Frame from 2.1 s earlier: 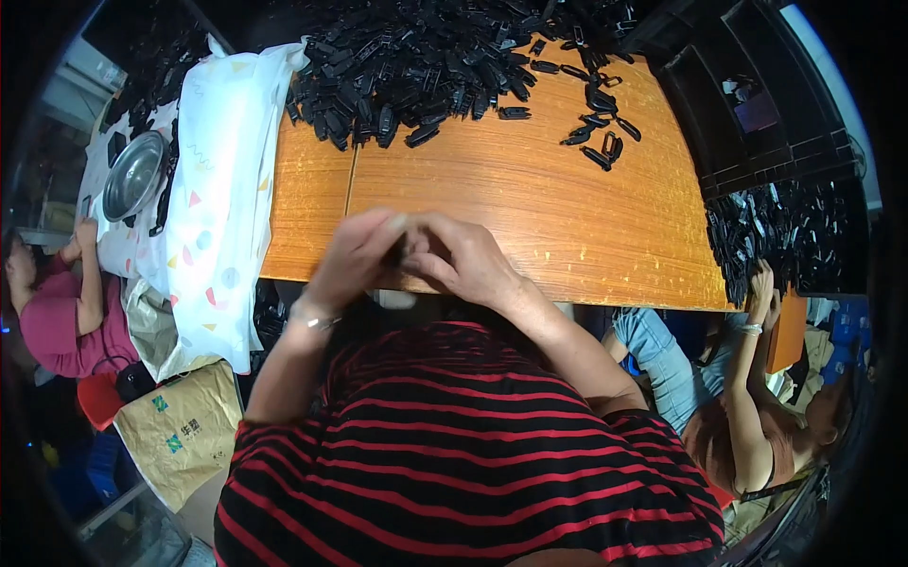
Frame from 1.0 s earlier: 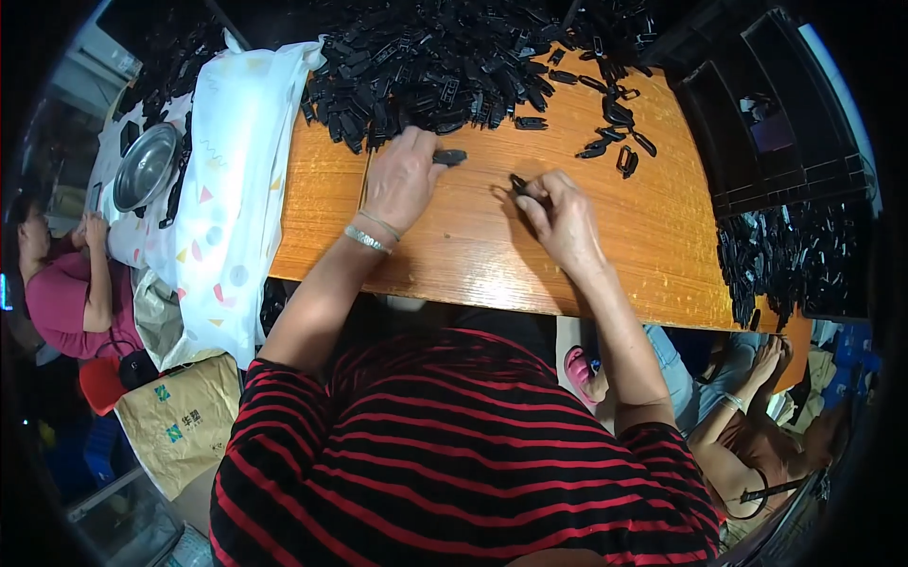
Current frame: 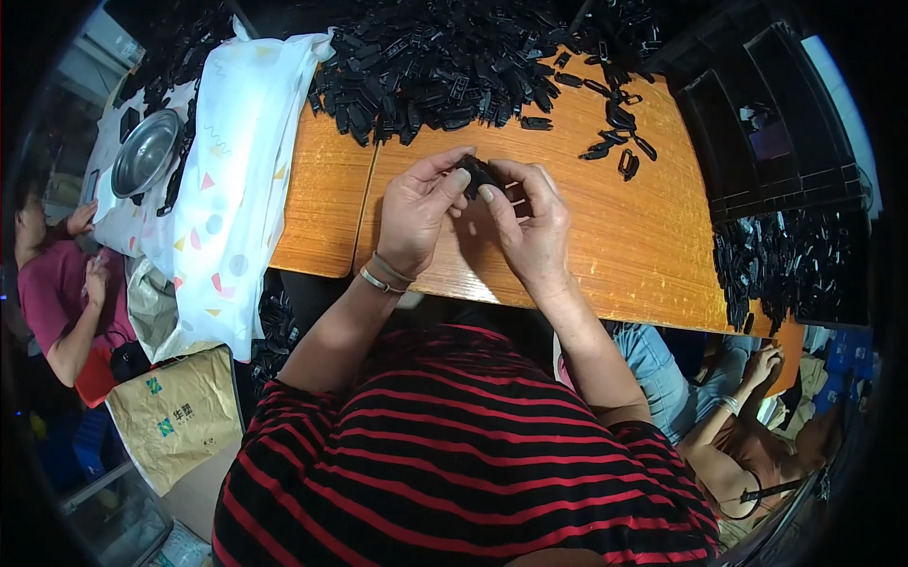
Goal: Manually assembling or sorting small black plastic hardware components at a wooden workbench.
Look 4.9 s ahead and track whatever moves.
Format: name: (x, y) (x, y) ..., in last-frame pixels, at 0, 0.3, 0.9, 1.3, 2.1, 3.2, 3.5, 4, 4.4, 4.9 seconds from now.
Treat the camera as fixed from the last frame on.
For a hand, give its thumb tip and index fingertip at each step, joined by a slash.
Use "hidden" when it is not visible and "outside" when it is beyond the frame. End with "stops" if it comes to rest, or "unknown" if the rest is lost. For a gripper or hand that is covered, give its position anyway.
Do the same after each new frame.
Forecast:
black plastic clip body: (468, 173) (467, 173) (472, 195) hidden hidden hidden hidden hidden hidden hidden
black plastic loop frame: (594, 155) (594, 155) (594, 155) (594, 155) (557, 173) (546, 188) (526, 181) (502, 205) hidden hidden
black plastic clip body: hidden hidden hidden hidden (491, 159) (507, 175) (506, 177) (492, 194) hidden hidden
black plastic clip body: hidden hidden hidden hidden (495, 172) (490, 226) stops
left hand: (463, 176)/(469, 150) (465, 182)/(468, 152) (471, 201)/(483, 189) (477, 181)/(483, 185) (474, 170)/(479, 151) (510, 182)/(511, 168) (502, 180)/(507, 164) (494, 205)/(500, 183) (479, 225)/(497, 225) (436, 257)/(447, 254)
right hand: (486, 189)/(494, 166) (481, 196)/(491, 173) (460, 223)/(478, 183) (472, 224)/(486, 187) (560, 177)/(561, 166) (539, 202)/(548, 193) (520, 196)/(528, 182) (499, 217)/(511, 203) (467, 255)/(484, 210) (419, 281)/(429, 238)

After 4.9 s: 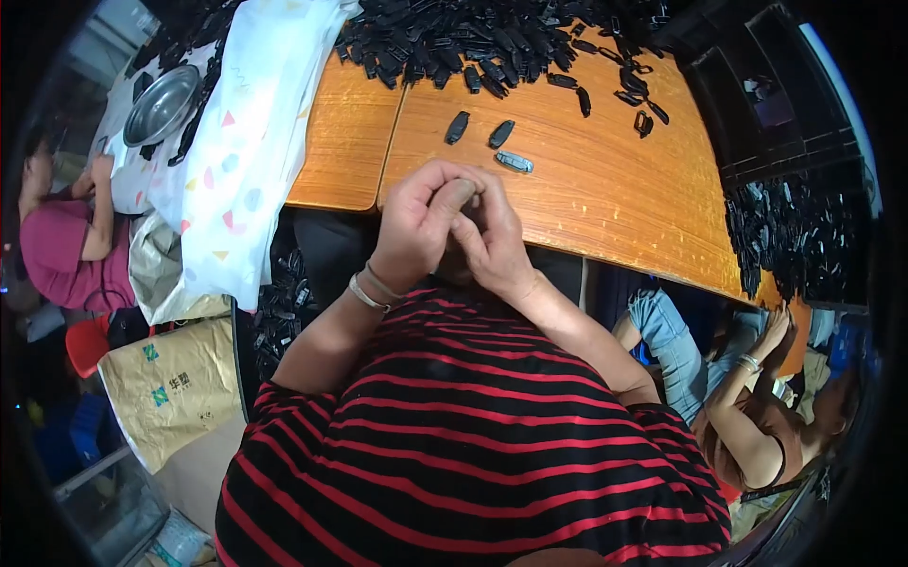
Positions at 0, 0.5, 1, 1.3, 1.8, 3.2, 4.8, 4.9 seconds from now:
black plastic loop frame: (583, 101) (583, 101) (581, 98) (564, 105) (539, 144) hidden hidden hidden
black plastic clip body: (457, 128) (457, 128) (457, 128) (457, 128) (466, 136) (487, 168) hidden hidden
black plastic clip body: (501, 135) (501, 135) (501, 135) (501, 135) (501, 135) (501, 135) (496, 117) (496, 116)
black plastic loop frame: (647, 128) (647, 128) (647, 128) (647, 128) (647, 128) (647, 128) (521, 113) (522, 113)
left hand: (465, 187)/(475, 186) (445, 208)/(452, 206) (318, 273)/(314, 262) (415, 154)/(415, 139) (461, 142)/(453, 129) (482, 148)/(493, 163) (504, 128)/(508, 106) (504, 128)/(508, 107)
right hand: (445, 214)/(457, 169) (446, 239)/(449, 187) (598, 112)/(583, 94) (572, 113)/(567, 102) (542, 152)/(540, 135) (461, 187)/(486, 148) (520, 135)/(520, 109) (519, 136)/(519, 111)

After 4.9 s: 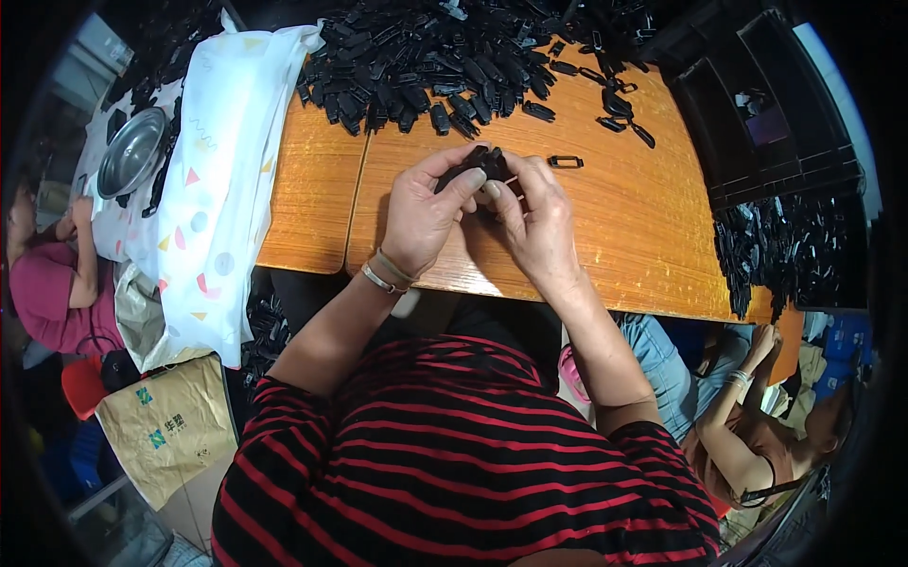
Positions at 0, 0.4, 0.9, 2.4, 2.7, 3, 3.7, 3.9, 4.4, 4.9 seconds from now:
black plastic clip body: (470, 163) (473, 167) (471, 191) hidden hidden hidden hidden hidden hidden hidden
black plastic clip body: (492, 214) (492, 214) hidden (492, 213) (482, 190) (474, 193) (472, 197) (462, 203) hidden hidden
black plastic loop frame: (495, 164) (495, 170) (485, 198) hidden hidden hidden hidden hidden hidden hidden
black plastic loop frame: (566, 162) (566, 162) (566, 162) (569, 179) (526, 202) (529, 195) (486, 208) (473, 217) hidden hidden
left hand: (479, 176)/(483, 149) (477, 178)/(482, 151) (472, 194)/(484, 177) (481, 216)/(480, 206) (478, 195)/(482, 176) (465, 196)/(470, 180) (464, 207)/(470, 183) (461, 218)/(469, 192) (416, 228)/(437, 245) (289, 358)/(285, 361)
right hand: (495, 183)/(494, 154) (497, 188)/(497, 159) (475, 212)/(491, 177) (556, 187)/(561, 163) (518, 204)/(531, 186) (535, 201)/(545, 178) (488, 221)/(494, 191) (472, 229)/(480, 204) (413, 273)/(427, 231) (404, 279)/(403, 243)

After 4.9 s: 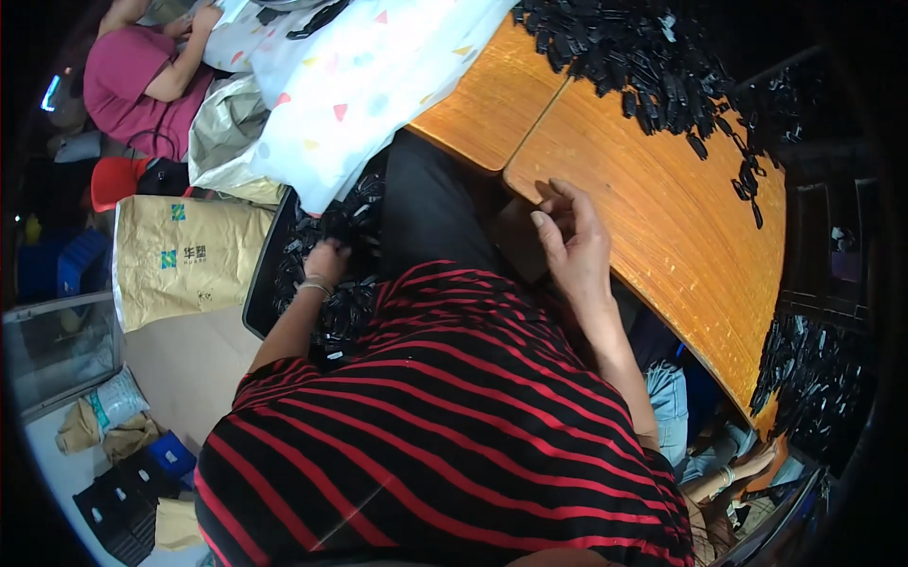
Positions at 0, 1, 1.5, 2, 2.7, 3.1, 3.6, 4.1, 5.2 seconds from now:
bunch of black plastic loops: (746, 189) (746, 189) (746, 189) (746, 189) (746, 189) (746, 189) (738, 172) (727, 168) (728, 194)
left hand: (350, 242)/(341, 244) (388, 262)/(387, 245) (344, 313)/(340, 288) (352, 217)/(348, 218) (332, 276)/(330, 260) (378, 260)/(366, 259) (647, 187)/(665, 175) (681, 159)/(691, 145) (677, 157)/(685, 146)
right hand: (538, 214)/(554, 182) (552, 213)/(557, 187) (552, 211)/(558, 187) (561, 211)/(566, 190) (570, 218)/(575, 202) (728, 217)/(742, 212) (717, 165)/(748, 161) (710, 166)/(726, 155) (721, 126)/(738, 117)

